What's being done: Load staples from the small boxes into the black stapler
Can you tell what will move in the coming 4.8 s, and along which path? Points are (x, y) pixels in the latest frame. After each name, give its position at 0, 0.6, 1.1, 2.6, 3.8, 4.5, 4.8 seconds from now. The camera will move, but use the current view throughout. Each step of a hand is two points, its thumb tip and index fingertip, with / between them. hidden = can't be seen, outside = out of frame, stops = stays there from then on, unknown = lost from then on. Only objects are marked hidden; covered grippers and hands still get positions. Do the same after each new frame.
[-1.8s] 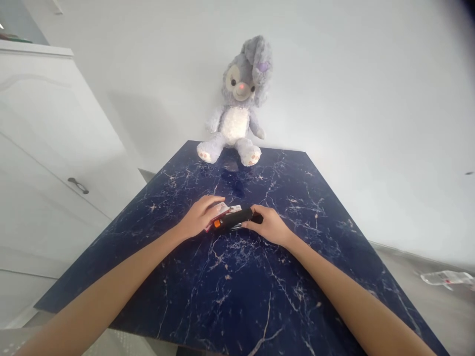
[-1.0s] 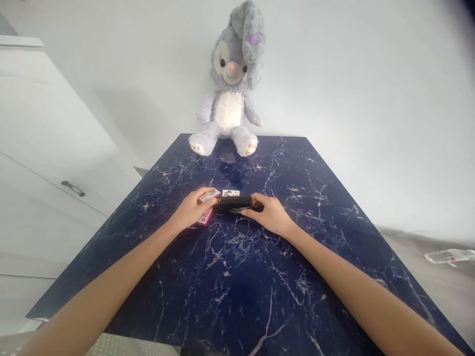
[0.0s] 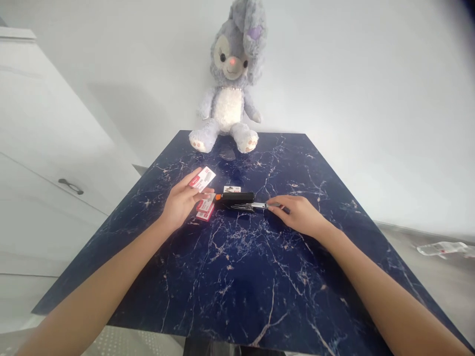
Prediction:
red and white staple box with end flap: (203, 179) (229, 211) (234, 226) (235, 217) (238, 234) (210, 209) hidden
left hand: (200, 187)/(201, 168) (225, 211)/(232, 201) (234, 224)/(240, 217) (233, 216)/(236, 209) (239, 249)/(249, 222) (219, 209)/(223, 197) (225, 213)/(224, 195)
right hand: (272, 207)/(267, 206) (267, 213)/(261, 204) (255, 228)/(249, 225) (260, 212)/(252, 209) (249, 231)/(243, 214) (264, 215)/(266, 191) (256, 221)/(273, 186)

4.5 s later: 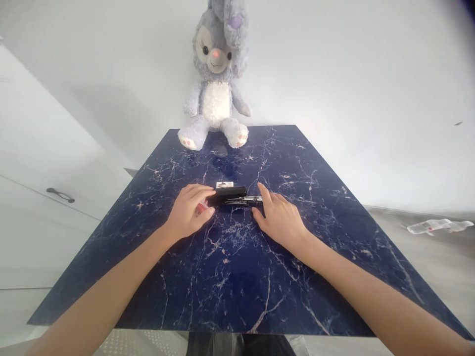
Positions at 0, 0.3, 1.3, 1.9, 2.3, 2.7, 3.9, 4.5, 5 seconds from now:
black stapler with orange button: (229, 196) (230, 195) (227, 199) (231, 199) (239, 197) (240, 198) (218, 186) (190, 178) (192, 181)
red and white staple box with end flap: (203, 206) hidden hidden (199, 197) (201, 200) (203, 199) (197, 192) hidden hidden
red and white staple box: (204, 209) (204, 209) (204, 209) (204, 209) (207, 209) (210, 209) (195, 206) hidden hidden
red and white staple box: hidden hidden hidden hidden hidden (209, 200) (203, 189) hidden hidden
small white box with black picture: (225, 185) (225, 185) (225, 185) (225, 185) (225, 185) (225, 185) (208, 175) (182, 165) (184, 163)
left hand: (211, 205)/(215, 193) (218, 208)/(216, 191) (217, 207)/(216, 187) (199, 200)/(208, 190) (209, 206)/(214, 189) (210, 208)/(214, 186) (196, 192)/(195, 178) (180, 186)/(182, 178) (183, 185)/(189, 178)
right hand: (257, 207)/(258, 184) (249, 214)/(264, 178) (233, 229)/(250, 187) (246, 206)/(245, 184) (254, 202)/(251, 184) (254, 202)/(251, 185) (224, 179)/(215, 168) (197, 167)/(193, 163) (241, 218)/(249, 225)

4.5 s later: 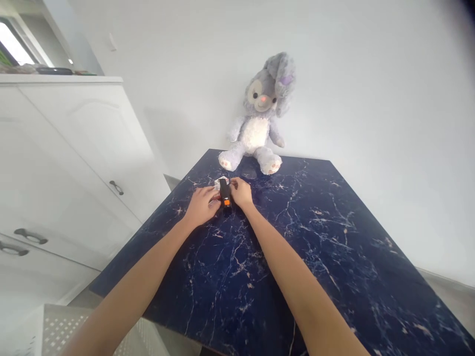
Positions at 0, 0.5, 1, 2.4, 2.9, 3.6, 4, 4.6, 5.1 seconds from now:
left hand: (218, 200)/(220, 193) (222, 200)/(228, 195) (242, 224)/(246, 224) (241, 226)/(246, 226) (242, 227)/(247, 227) (243, 227)/(249, 228) (245, 229)/(249, 229) (244, 229)/(249, 229) (243, 225)/(248, 226)
right hand: (233, 186)/(229, 181) (272, 244)/(280, 253) (265, 257)/(280, 267) stops

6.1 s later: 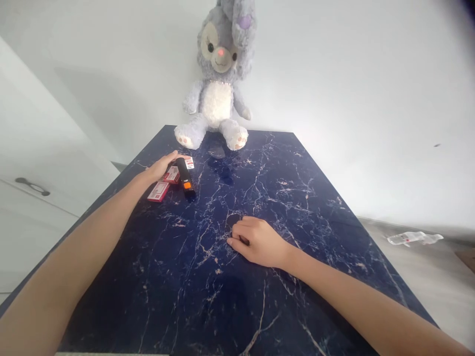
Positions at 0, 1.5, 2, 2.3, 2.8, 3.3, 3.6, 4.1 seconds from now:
black stapler with orange button: (186, 178) (248, 209) (236, 214) (237, 216) (235, 212) (236, 211) (235, 211) (236, 205)
red and white staple box with end flap: (172, 174) (199, 228) stops
red and white staple box: (164, 178) (191, 229) stops
small white box with black picture: (187, 161) (227, 192) stops
left hand: (178, 150)/(188, 159) (223, 212)/(227, 196) (230, 233)/(237, 208) (226, 235)/(236, 205) (212, 208)/(217, 207) (212, 208)/(214, 208) (211, 207)/(214, 209) (207, 222)/(211, 210)
right hand: (231, 239)/(245, 246) (248, 215)/(252, 205) (254, 216)/(244, 191) (245, 220)/(243, 209) (241, 216)/(253, 216) (247, 216)/(256, 215) (260, 213)/(259, 212) (264, 212)/(251, 210)

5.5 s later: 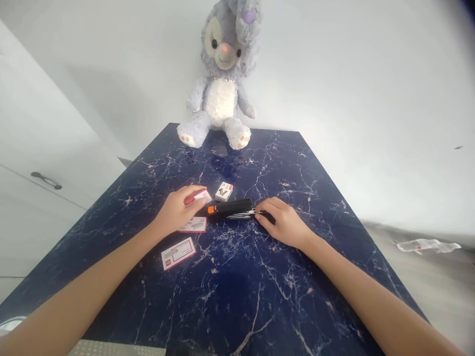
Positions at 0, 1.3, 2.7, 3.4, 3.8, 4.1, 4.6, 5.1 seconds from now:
red and white staple box with end flap: (198, 199) (228, 220) (228, 212) (231, 218) (239, 221) (240, 223) (234, 232) (224, 229)
left hand: (205, 199)/(206, 190) (221, 213)/(220, 212) (217, 209)/(216, 208) (217, 212)/(220, 211) (227, 234)/(233, 218) (233, 238)/(237, 225) (227, 227)/(229, 226) (221, 227)/(222, 224)
right hand: (260, 215)/(256, 215) (248, 235)/(246, 215) (266, 218)/(269, 222) (259, 218)/(254, 220) (256, 218)/(247, 216) (254, 221)/(243, 212) (265, 213)/(259, 195) (270, 207)/(266, 219)

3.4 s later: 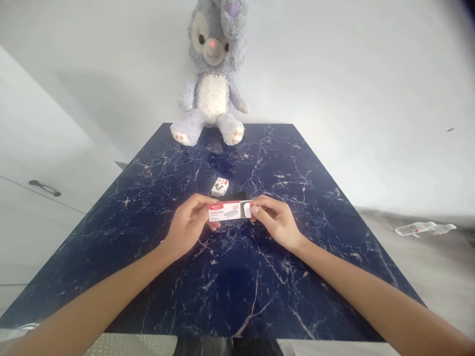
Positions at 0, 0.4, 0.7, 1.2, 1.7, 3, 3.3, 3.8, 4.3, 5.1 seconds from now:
red and white staple box with end flap: (226, 211) (233, 213) (235, 214) (230, 224) (221, 222) stops
left hand: (212, 205)/(216, 204) (222, 226)/(228, 210) (229, 229)/(232, 217) (223, 219)/(225, 218) (218, 221)/(220, 218) (215, 212)/(216, 195) stops
right hand: (253, 208)/(249, 211) (250, 209)/(242, 208) (249, 212)/(237, 205) (259, 204)/(253, 187) (264, 198)/(261, 210) (255, 204)/(250, 199) (255, 206)/(249, 201) (253, 208)/(248, 203) stops

